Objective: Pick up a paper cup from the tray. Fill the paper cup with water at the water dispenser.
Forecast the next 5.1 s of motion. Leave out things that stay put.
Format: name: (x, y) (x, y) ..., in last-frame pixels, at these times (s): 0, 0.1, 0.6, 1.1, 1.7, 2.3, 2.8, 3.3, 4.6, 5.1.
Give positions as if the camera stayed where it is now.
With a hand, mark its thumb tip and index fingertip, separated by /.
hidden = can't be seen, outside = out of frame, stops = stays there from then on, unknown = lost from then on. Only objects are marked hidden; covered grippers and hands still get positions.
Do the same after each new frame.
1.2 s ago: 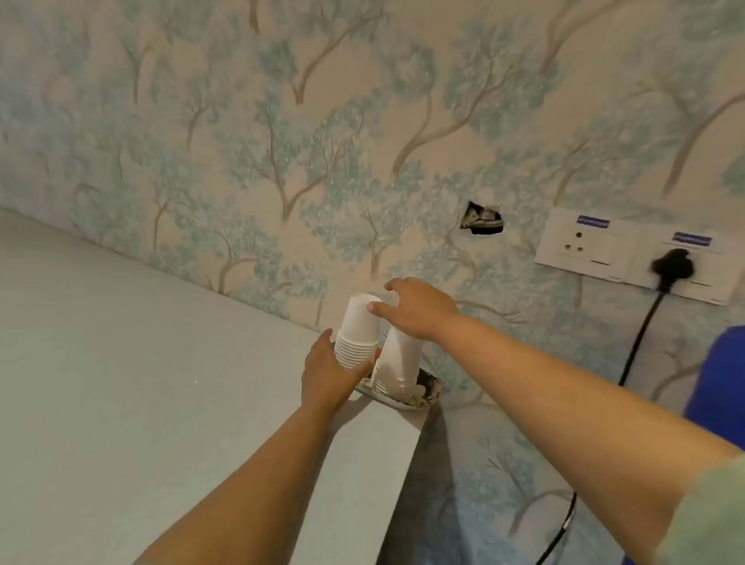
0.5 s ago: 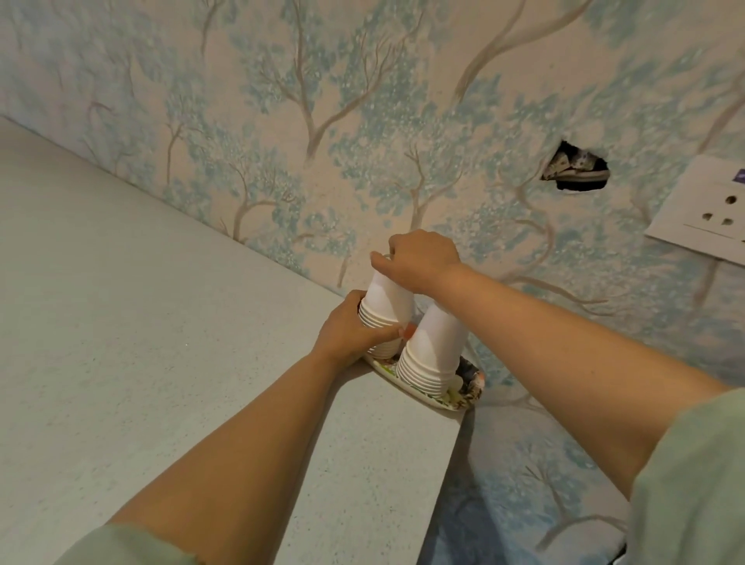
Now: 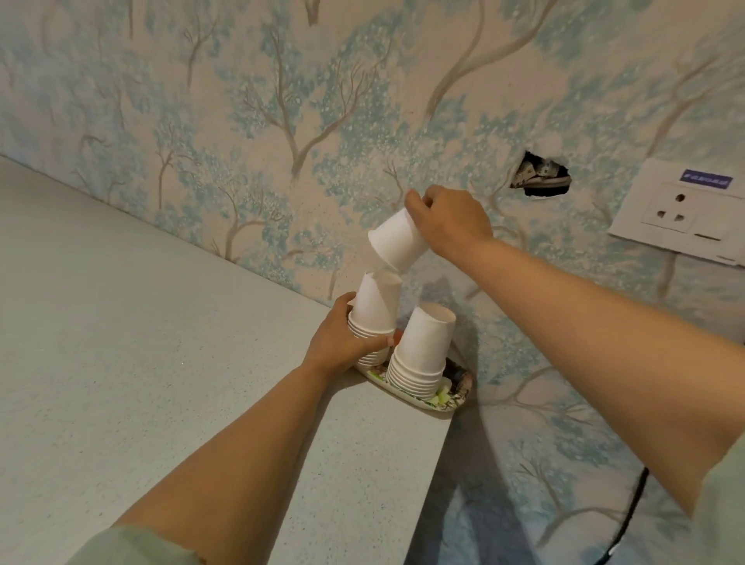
white paper cup: (398, 240) (404, 242) (399, 372) outside hidden outside outside outside outside hidden
left hand: (396, 340)/(365, 294) (394, 337)/(354, 290) (403, 477)/(330, 355) outside unknown
right hand: (410, 191)/(426, 218) (422, 195)/(433, 225) (443, 339)/(429, 368) unknown

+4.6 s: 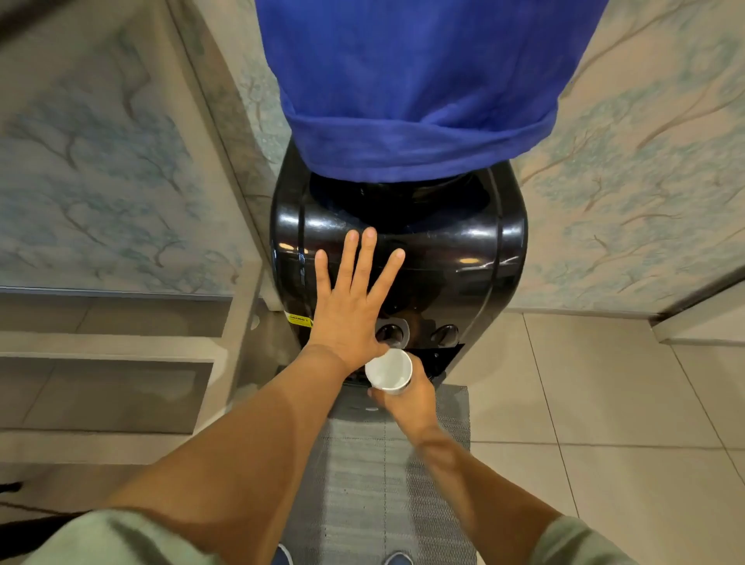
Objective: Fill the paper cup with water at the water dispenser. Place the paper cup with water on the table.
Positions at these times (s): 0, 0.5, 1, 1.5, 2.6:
white paper cup: (389, 373) (409, 393) (397, 392) (189, 321) outside
left hand: (392, 344)/(391, 243) (358, 336)/(396, 249) (309, 357)/(347, 298) outside outside
right hand: (364, 389)/(393, 353) (384, 420)/(418, 371) (358, 420)/(411, 363) (125, 367)/(210, 271) unknown

